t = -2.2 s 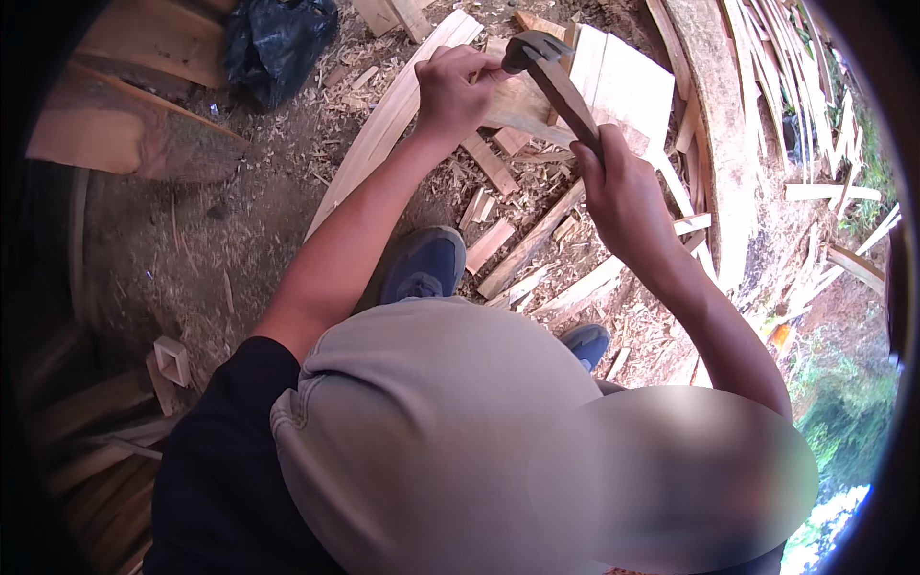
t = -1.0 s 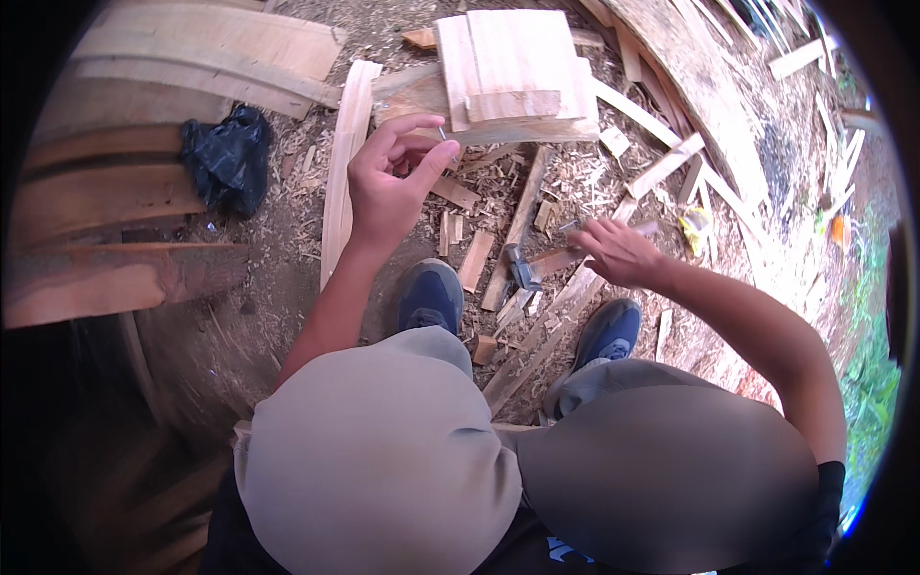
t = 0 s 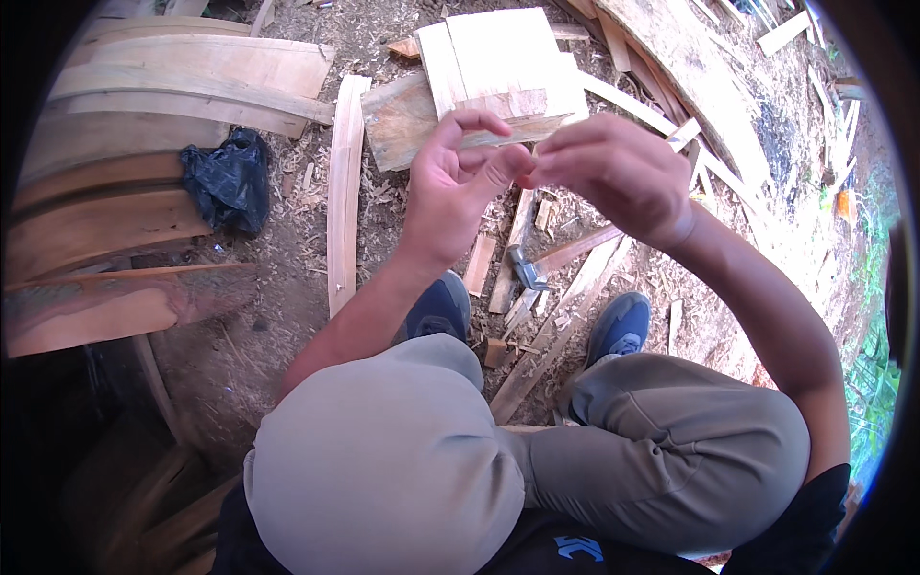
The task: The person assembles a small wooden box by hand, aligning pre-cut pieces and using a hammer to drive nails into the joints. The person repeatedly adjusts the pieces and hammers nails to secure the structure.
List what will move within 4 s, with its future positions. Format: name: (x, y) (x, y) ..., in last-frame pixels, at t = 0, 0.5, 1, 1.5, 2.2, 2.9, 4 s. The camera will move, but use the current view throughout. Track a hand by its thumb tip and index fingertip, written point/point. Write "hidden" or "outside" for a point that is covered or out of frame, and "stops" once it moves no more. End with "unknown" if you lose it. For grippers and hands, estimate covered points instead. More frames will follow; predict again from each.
left hand: (517, 147)/(505, 130) (453, 160)/(414, 36) (459, 152)/(442, 59) (462, 141)/(444, 62) (465, 139)/(442, 58) (482, 132)/(438, 58) (464, 129)/(445, 63)
right hand: (557, 168)/(548, 148) (582, 9)/(581, 19) (561, 23)/(567, 29) stops

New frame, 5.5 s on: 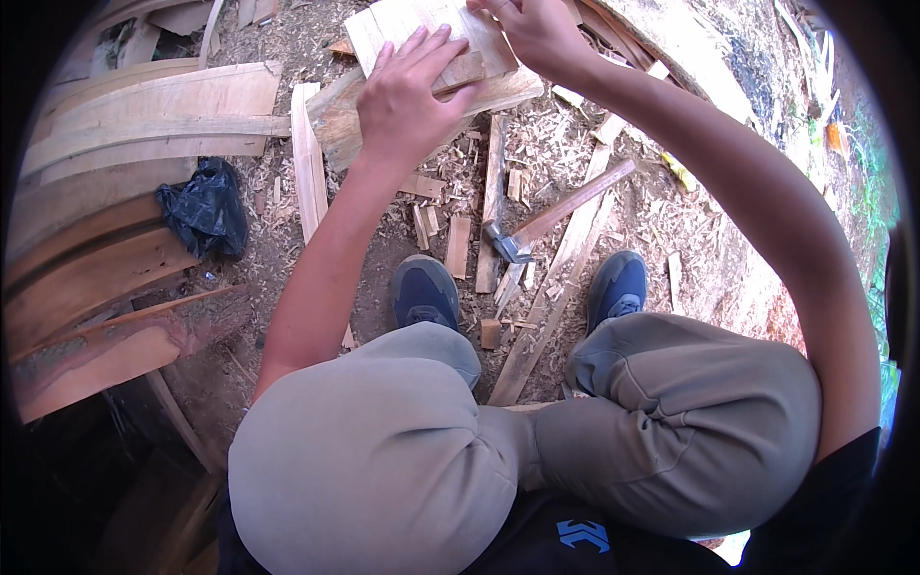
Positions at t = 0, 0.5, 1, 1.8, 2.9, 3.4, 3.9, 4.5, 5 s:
left hand: (478, 83)/(467, 42) (479, 90)/(463, 40) (448, 89)/(453, 47) (434, 88)/(444, 56) (440, 99)/(443, 63) (442, 96)/(445, 61) stops
right hand: outside outside/(497, 0) outside/(499, 2) outside/(499, 1) (504, 1)/(521, 6) (492, 17)/(509, 20) (490, 17)/(508, 21) (490, 17)/(506, 21) (498, 15)/(521, 18)

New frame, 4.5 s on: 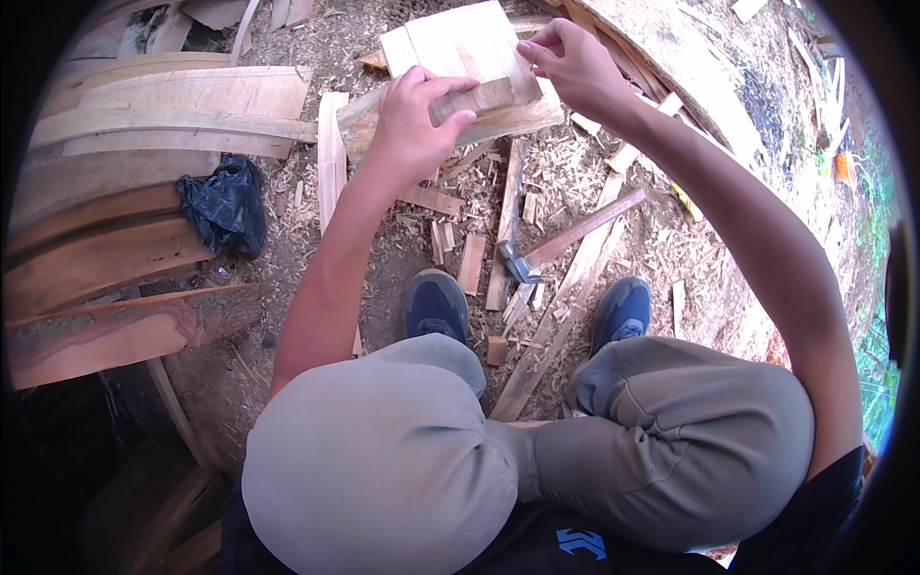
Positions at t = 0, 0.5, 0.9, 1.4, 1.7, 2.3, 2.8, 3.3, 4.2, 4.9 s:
left hand: (467, 115)/(472, 82) (469, 113)/(476, 81) (471, 113)/(476, 81) (466, 129)/(468, 79) (459, 127)/(464, 77) (469, 118)/(467, 81) (480, 113)/(480, 93) stops
right hand: (518, 44)/(532, 49) (525, 43)/(547, 47) (509, 56)/(510, 45) (499, 100)/(489, 75) (499, 98)/(488, 75) (500, 100)/(500, 82) (499, 106)/(498, 83) (548, 35)/(529, 31) (503, 78)/(509, 68) (504, 75)/(511, 68)

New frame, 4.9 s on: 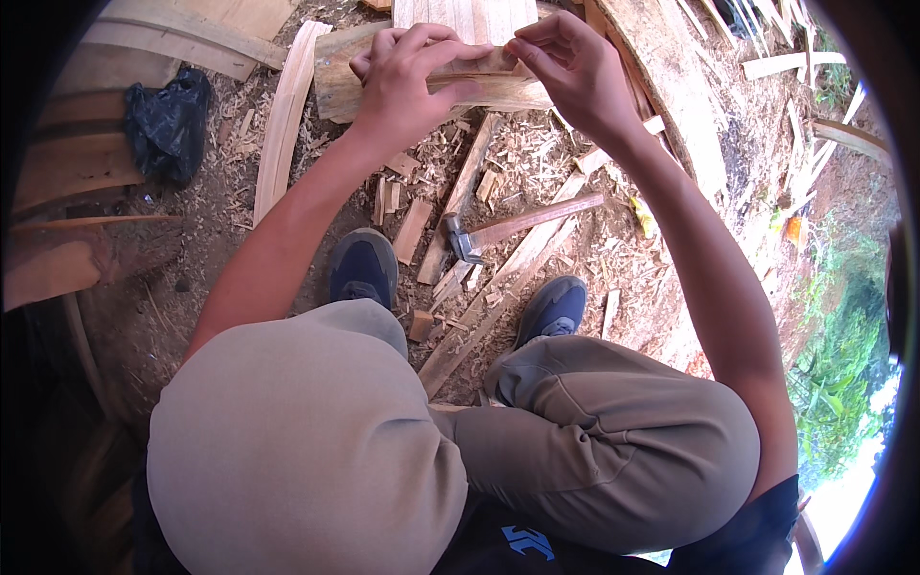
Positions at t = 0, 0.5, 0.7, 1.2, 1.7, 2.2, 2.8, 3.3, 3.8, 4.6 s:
right hand: (513, 46)/(521, 41) (541, 37)/(545, 23) (508, 79)/(510, 32) (503, 79)/(508, 50) (501, 79)/(509, 50) (498, 76)/(503, 45) stops

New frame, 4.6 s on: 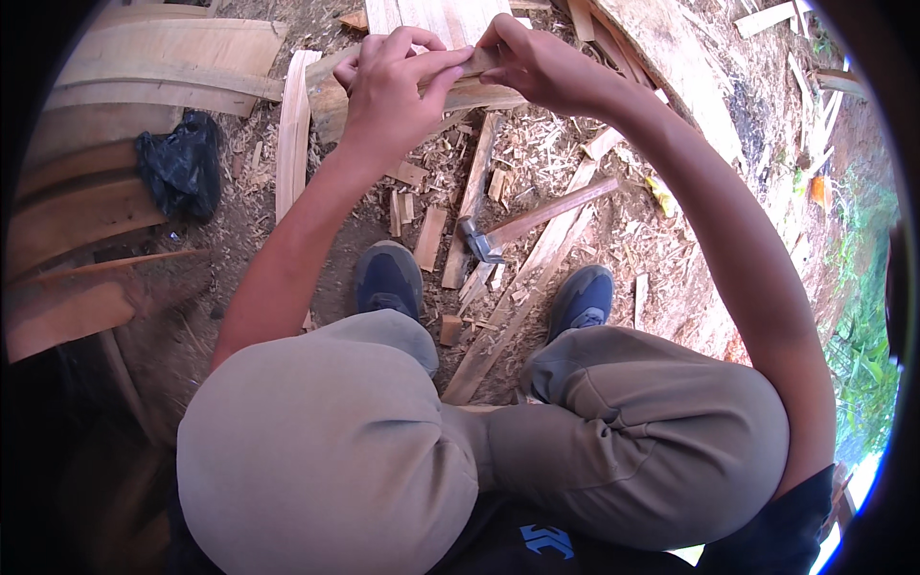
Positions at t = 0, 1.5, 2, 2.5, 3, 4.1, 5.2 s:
left hand: (452, 74)/(465, 56) (454, 73)/(467, 55) (455, 73)/(467, 52) (457, 73)/(467, 52) (457, 58)/(465, 3) (464, 48)/(483, 10) (455, 46)/(485, 17)
right hand: (482, 76)/(491, 48) (494, 20)/(495, 19) (494, 42)/(498, 41) (493, 46)/(493, 40) (489, 49)/(497, 43) (487, 49)/(495, 43) (488, 50)/(500, 16)

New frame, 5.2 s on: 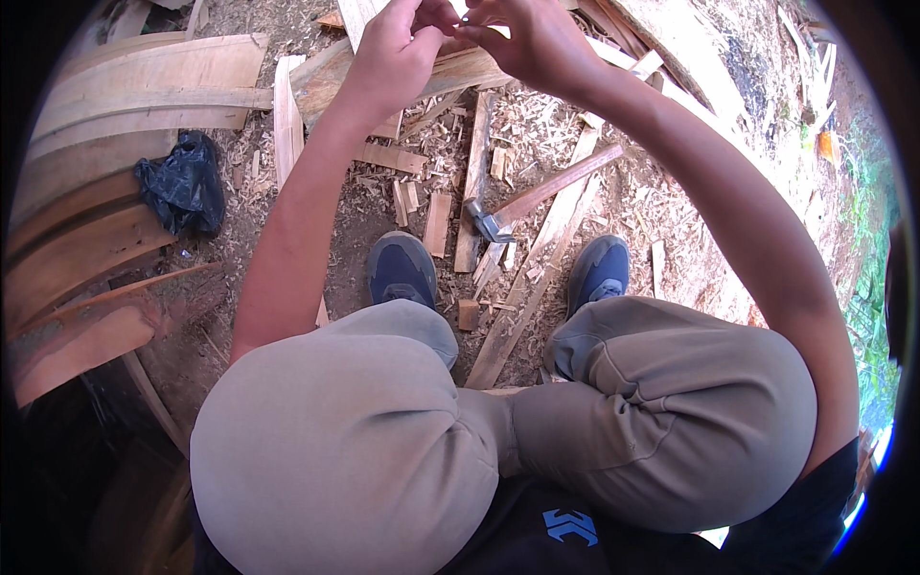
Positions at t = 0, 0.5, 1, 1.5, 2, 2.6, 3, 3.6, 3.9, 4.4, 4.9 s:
claw hammer with wooden handle: (536, 196) (536, 196) (536, 196) (536, 196) (536, 196) (536, 196) (537, 198) (552, 206) (589, 88) (555, 48) (560, 12)
small metal nail: (457, 24) (467, 25) (456, 29) (469, 30) (472, 30) stops
left hand: (433, 30)/outside (456, 27)/(459, 8) (435, 32)/(454, 4) (458, 28)/(452, 3) (460, 26)/(451, 0) (458, 25)/outside (460, 25)/outside (464, 29)/outside stops
right hand: (467, 29)/outside (471, 32)/outside (467, 30)/outside (472, 32)/outside (472, 34)/outside (558, 172)/(539, 154) (553, 193)/(542, 179) (584, 214)/(580, 197) (612, 142)/(610, 121) (600, 96)/(595, 61) (604, 74)/(605, 39)

